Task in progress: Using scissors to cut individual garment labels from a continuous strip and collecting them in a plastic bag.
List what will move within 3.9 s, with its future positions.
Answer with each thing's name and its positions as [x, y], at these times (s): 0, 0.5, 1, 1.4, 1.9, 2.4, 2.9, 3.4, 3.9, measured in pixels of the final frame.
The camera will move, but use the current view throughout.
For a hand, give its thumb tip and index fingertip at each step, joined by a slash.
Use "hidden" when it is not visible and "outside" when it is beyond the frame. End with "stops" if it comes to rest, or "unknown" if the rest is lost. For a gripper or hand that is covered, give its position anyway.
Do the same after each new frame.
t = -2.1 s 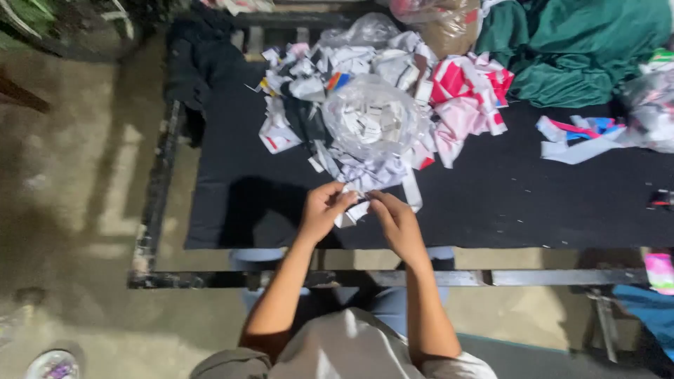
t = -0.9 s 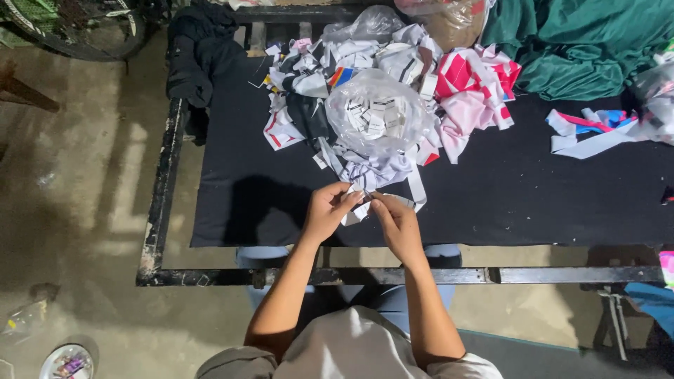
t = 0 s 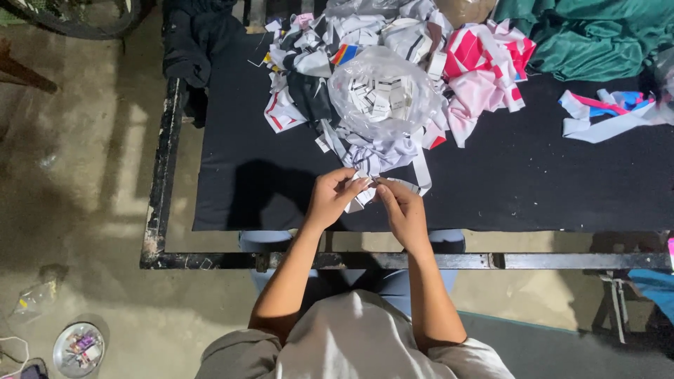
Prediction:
black thread snips: [377, 183] [372, 184] [371, 184] [371, 185] [372, 183] [381, 183] [391, 188] [409, 191] [380, 219]
long white label strip: [388, 182] [388, 182] [387, 182] [388, 182] [387, 182] [374, 186] [366, 190] [376, 186] [384, 180]
left hand: [370, 179]/[365, 187] [364, 181]/[359, 188] [364, 185]/[361, 187] [364, 187]/[363, 187] [366, 185]/[364, 188] [367, 185]/[364, 187] [369, 194]/[369, 182] [365, 189]/[354, 203] [351, 179]/[351, 175]
right hand: [379, 184]/[370, 189] [374, 187]/[365, 193] [371, 185]/[366, 181] [372, 186]/[366, 181] [374, 186]/[366, 181] [388, 182]/[375, 177] [371, 187]/[370, 191] [394, 188]/[391, 190] [367, 213]/[367, 216]

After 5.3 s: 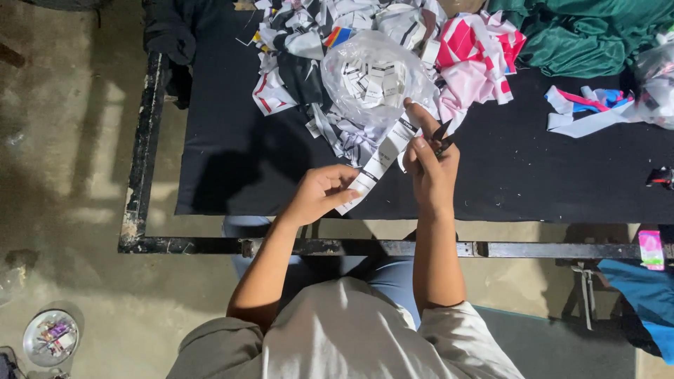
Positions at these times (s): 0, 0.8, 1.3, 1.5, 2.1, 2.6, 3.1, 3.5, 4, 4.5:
black thread snips: [439, 141] [436, 156] [402, 183] [395, 189] [394, 212] [382, 214] [381, 216] [384, 195] [390, 188] [371, 214]
long white label strip: [389, 151] [391, 165] [383, 170] [373, 171] [304, 135] [316, 128] [276, 153] [344, 201] [352, 188] [372, 183]
left hand: [357, 195]/[362, 178] [373, 191]/[378, 182] [380, 183]/[384, 157] [375, 182]/[372, 148] [288, 132]/[274, 106] [302, 131]/[278, 89] [259, 134]/[236, 122] [310, 218]/[319, 217] [312, 214]/[315, 217] [353, 184]/[348, 177]
right hand: [416, 138]/[412, 106] [411, 152]/[406, 130] [377, 178]/[383, 164] [372, 185]/[373, 187] [379, 221]/[381, 225] [371, 226]/[372, 214] [362, 223]/[369, 226] [366, 207]/[372, 157] [398, 170]/[383, 158] [388, 173]/[372, 194]

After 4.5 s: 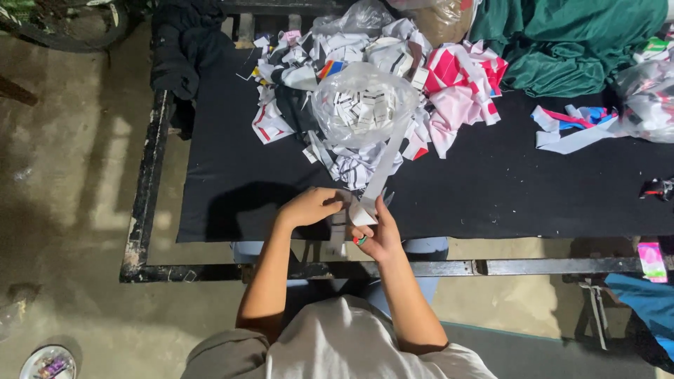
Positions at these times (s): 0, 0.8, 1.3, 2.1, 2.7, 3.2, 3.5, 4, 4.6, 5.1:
black thread snips: [368, 234] [343, 256] [350, 253] [396, 222] [373, 228] [380, 219] [378, 221] [380, 223] [385, 213] [381, 216]
long white label strip: [368, 203] [355, 206] [356, 204] [361, 176] [360, 189] [375, 191] [375, 186] [366, 179] [378, 187] [383, 195]
left hand: [348, 205]/[344, 198] [359, 195]/[363, 194] [340, 227]/[342, 211] [347, 182]/[351, 162] [359, 198]/[356, 158] [365, 204]/[376, 180] [367, 204]/[372, 169] [363, 196]/[356, 158] [369, 207]/[369, 174] [363, 200]/[377, 179]
right hand: [383, 193]/[368, 214] [322, 266]/[336, 266] [333, 263]/[348, 265] [379, 222]/[377, 189] [352, 226]/[369, 185] [362, 212]/[388, 173] [356, 217]/[381, 179] [360, 219]/[383, 174] [372, 204]/[393, 179] [366, 206]/[394, 179]

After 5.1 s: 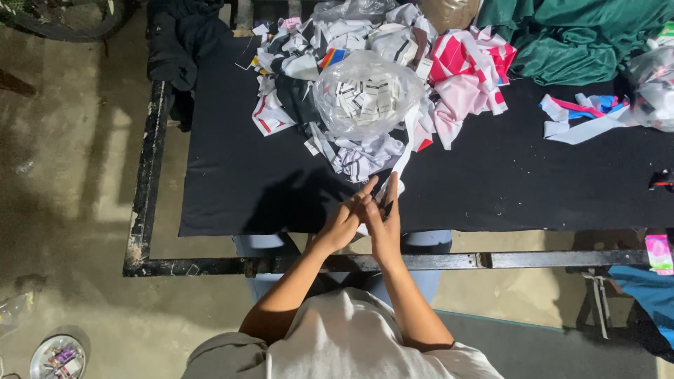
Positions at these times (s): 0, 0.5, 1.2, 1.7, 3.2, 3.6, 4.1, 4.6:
black thread snips: [383, 212] [378, 218] [451, 208] [549, 190] [433, 200] [490, 200] [459, 197] [424, 203]
long white label strip: [385, 191] [361, 180] [374, 167] [410, 161] [401, 157] [430, 149] [428, 164] [412, 169]
left hand: [365, 196]/[378, 173] [367, 204]/[375, 172] [277, 166]/[263, 143] [228, 157]/[214, 136] [290, 166]/[291, 129] [279, 154]/[267, 124] [333, 163]/[329, 143] [365, 192]/[348, 203]
right hand: [367, 202]/[397, 173] [361, 213]/[388, 175] [443, 195]/[448, 169] [547, 170]/[556, 162] [418, 192]/[423, 160] [483, 186]/[500, 154] [440, 186]/[437, 167] [399, 198]/[398, 170]

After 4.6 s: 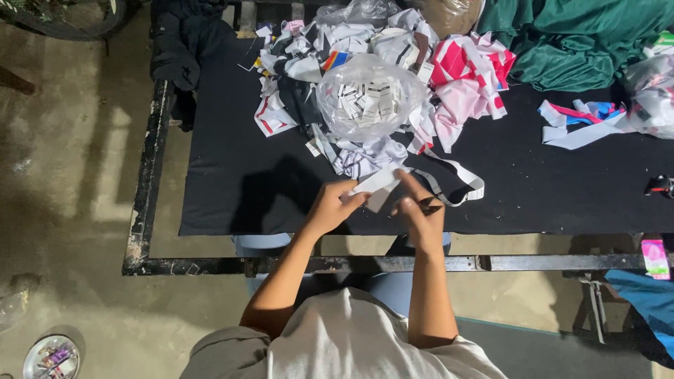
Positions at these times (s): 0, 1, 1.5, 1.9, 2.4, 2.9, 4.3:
black thread snips: [428, 205] [487, 146] [379, 196] [383, 185] [392, 176] [399, 176] [381, 170]
long white label strip: [416, 172] [427, 160] [404, 150] [400, 150] [400, 147] [400, 154] [401, 155]
left hand: [369, 194]/[352, 204] [358, 209]/[369, 193] [345, 186]/[340, 145] [351, 188]/[340, 141] [342, 171]/[343, 148] [357, 177]/[361, 147] [364, 185]/[373, 156]
right hand: [403, 200]/[401, 172] [467, 134]/[498, 113] [359, 203]/[357, 167] [364, 187]/[365, 164] [388, 181]/[381, 164] [401, 163]/[390, 179] [383, 160]/[377, 182]

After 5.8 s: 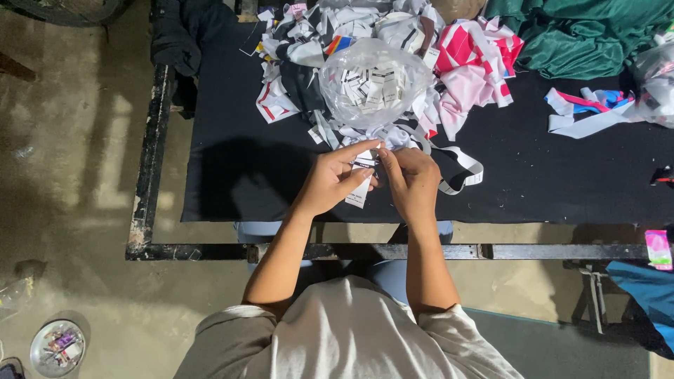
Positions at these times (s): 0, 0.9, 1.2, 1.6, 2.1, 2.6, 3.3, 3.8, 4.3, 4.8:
black thread snips: [383, 158] [383, 160] [387, 160] [406, 168] [417, 164] [426, 155] [394, 68] [387, 73] [389, 139] [364, 218]
long white label strip: [405, 140] [405, 140] [406, 139] [408, 139] [407, 139] [402, 135] [384, 144] [382, 138] [377, 140] [392, 137]
small cut white label: hidden hidden hidden [371, 157] [380, 166] [391, 147] [372, 72] hidden hidden hidden
left hand: [370, 170]/[381, 140] [370, 171]/[381, 142] [372, 171]/[381, 138] [372, 175]/[378, 139] [371, 173]/[378, 143] [371, 176]/[372, 174] [359, 231]/[362, 226] [358, 229]/[362, 222] [354, 219]/[359, 214] [342, 206]/[347, 191]
right hand: [385, 150]/[380, 168] [382, 150]/[377, 163] [399, 147]/[385, 165] [378, 169]/[379, 158] [385, 157]/[386, 157] [399, 147]/[400, 145] [376, 69]/[377, 73] [381, 85]/[389, 80] [376, 123]/[378, 123] [362, 214]/[357, 192]

